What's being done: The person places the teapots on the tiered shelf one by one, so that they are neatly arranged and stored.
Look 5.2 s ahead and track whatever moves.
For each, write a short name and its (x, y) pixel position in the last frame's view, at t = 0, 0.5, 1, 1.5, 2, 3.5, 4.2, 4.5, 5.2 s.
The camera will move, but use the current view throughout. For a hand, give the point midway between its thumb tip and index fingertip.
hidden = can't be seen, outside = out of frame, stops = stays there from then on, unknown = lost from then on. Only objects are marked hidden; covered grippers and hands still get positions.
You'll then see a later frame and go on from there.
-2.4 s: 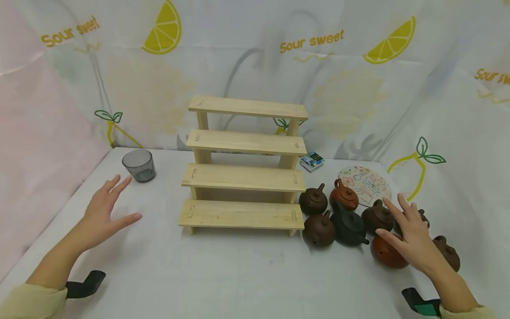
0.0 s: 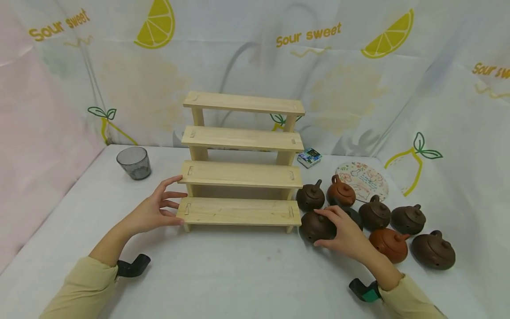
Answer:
round brown clay teapot: (316, 227) (314, 229) (320, 229) (316, 214) (302, 193) (232, 114) (221, 92) stops
right hand: (311, 228) (306, 231) (314, 230) (312, 217) (299, 192) (227, 110) (215, 88) (216, 91) (228, 90)

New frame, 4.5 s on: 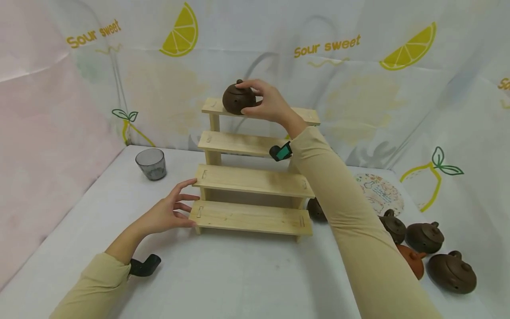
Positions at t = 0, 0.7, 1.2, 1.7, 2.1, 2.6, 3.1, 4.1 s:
right hand: (235, 98) (247, 97) (272, 114) (292, 143) (306, 160) (318, 174) (323, 193) (311, 206)

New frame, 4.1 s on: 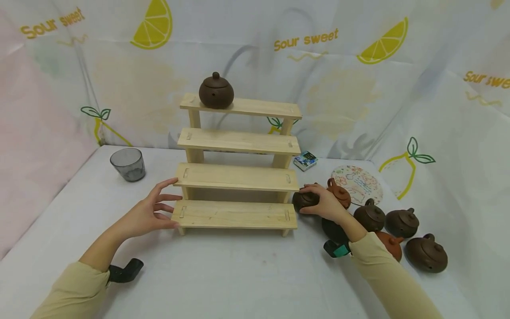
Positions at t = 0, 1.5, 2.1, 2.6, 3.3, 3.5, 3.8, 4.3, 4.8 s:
small dark brown clay teapot: (306, 200) (320, 144) (302, 115) (282, 101) (273, 100) stops
right hand: (296, 201) (313, 141) (295, 112) (275, 98) (275, 99) (283, 101) (295, 109) (310, 127) (318, 147)

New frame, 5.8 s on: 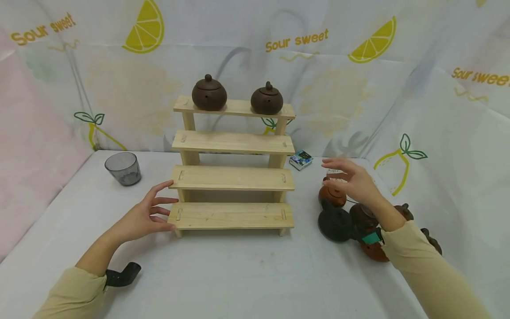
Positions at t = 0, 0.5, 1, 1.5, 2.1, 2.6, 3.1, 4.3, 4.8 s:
black clay teapot: (335, 224) (335, 224) (335, 224) (335, 224) (336, 223) (330, 226) (325, 228) (325, 197) (306, 178)
right hand: (320, 175) (324, 188) (327, 199) (329, 206) (328, 215) (325, 224) (318, 229) (318, 196) (298, 177)

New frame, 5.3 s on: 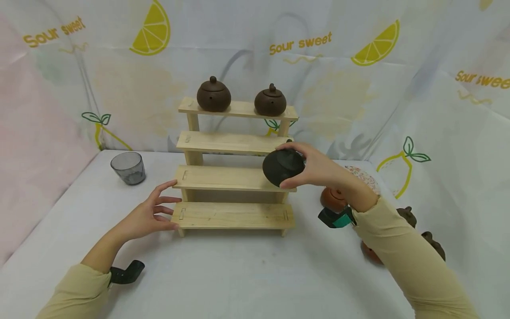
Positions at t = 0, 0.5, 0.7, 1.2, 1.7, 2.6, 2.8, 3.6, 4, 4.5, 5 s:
black clay teapot: (284, 167) (258, 158) (247, 154) (224, 145) (215, 143) (212, 136) stops
right hand: (274, 166) (249, 156) (236, 152) (210, 143) (200, 139) (203, 130) (209, 131) (258, 152) (282, 165) (310, 179) (341, 190)

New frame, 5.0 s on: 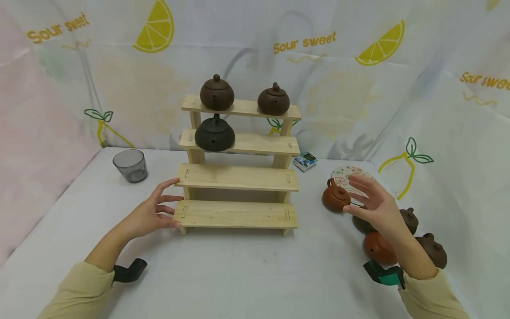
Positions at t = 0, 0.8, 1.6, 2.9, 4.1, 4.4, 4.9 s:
wide brown clay teapot: (431, 252) (431, 252) (431, 252) (422, 250) (374, 208) (353, 197) (324, 175)
right hand: (344, 190) (387, 211) (410, 230) (416, 246) (370, 206) (349, 196) (318, 172)

